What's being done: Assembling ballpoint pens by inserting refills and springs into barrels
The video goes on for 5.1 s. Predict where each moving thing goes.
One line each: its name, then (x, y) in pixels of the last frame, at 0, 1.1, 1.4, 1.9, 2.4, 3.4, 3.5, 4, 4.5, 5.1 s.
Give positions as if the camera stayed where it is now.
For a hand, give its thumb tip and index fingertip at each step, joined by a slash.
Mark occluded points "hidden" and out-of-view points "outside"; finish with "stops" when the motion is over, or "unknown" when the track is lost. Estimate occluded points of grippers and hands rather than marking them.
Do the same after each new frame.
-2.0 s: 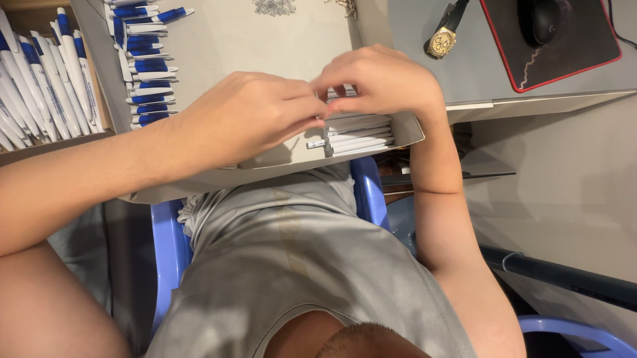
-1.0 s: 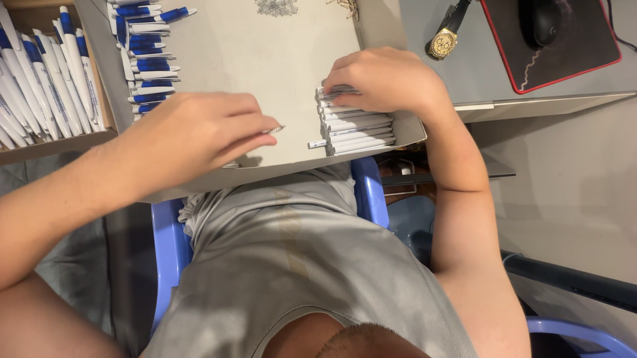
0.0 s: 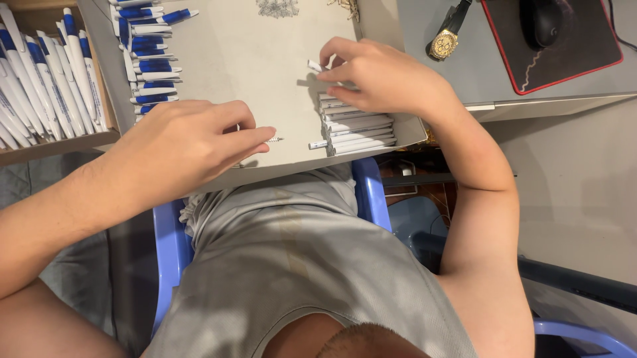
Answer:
thin pen refill with spring: (273, 139) (282, 129) (286, 128) (287, 123) (288, 127) hidden hidden hidden hidden hidden
white pen barrel: (317, 67) (312, 117) (304, 127) (305, 121) (301, 124) hidden hidden (300, 126) (296, 126) (291, 134)
left hand: (262, 147)/(259, 135) (269, 130)/(268, 126) (276, 128)/(270, 125) (270, 122)/(267, 123) (277, 122)/(268, 124) (287, 128)/(278, 125) (285, 127)/(274, 123) (274, 125)/(255, 122) (283, 126)/(247, 127) (274, 127)/(243, 134)
right hand: (331, 90)/(323, 81) (320, 117)/(303, 110) (315, 128)/(298, 117) (315, 124)/(297, 114) (307, 129)/(297, 117) (295, 130)/(304, 112) (293, 129)/(298, 108) (342, 16)/(319, 14) (346, 3)/(356, 14) (359, 9)/(359, 15)

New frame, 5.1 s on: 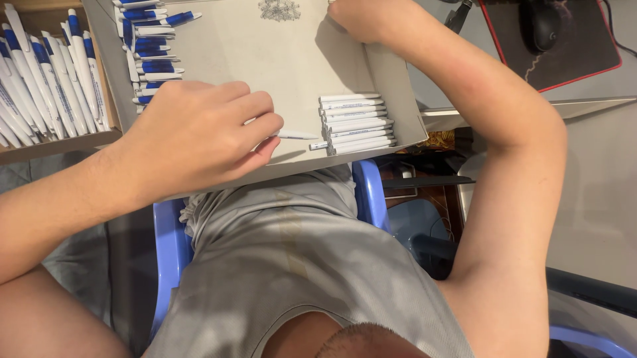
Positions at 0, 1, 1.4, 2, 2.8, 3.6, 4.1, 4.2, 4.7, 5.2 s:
white pen barrel: (293, 134) hidden hidden (276, 121) stops
small gold pen part: hidden (329, 26) (297, 57) (283, 117) hidden hidden hidden hidden hidden hidden
left hand: (276, 127)/(245, 134) (260, 121)/(254, 127) (274, 115)/(267, 112) (274, 127)/(271, 118) (272, 128)/(262, 127) (269, 126)/(251, 127) (270, 127)/(256, 128) (269, 127)/(253, 127) (272, 126)/(257, 129) (266, 125)/(259, 112)
right hand: (361, 13)/(361, 20) (340, 16)/(338, 27) (304, 55)/(307, 53) (285, 117)/(289, 115) (281, 124)/(279, 124) (277, 121)/(275, 118) (278, 120)/(274, 120) (275, 120)/(273, 118) (275, 122)/(275, 120) (276, 121)/(268, 112)

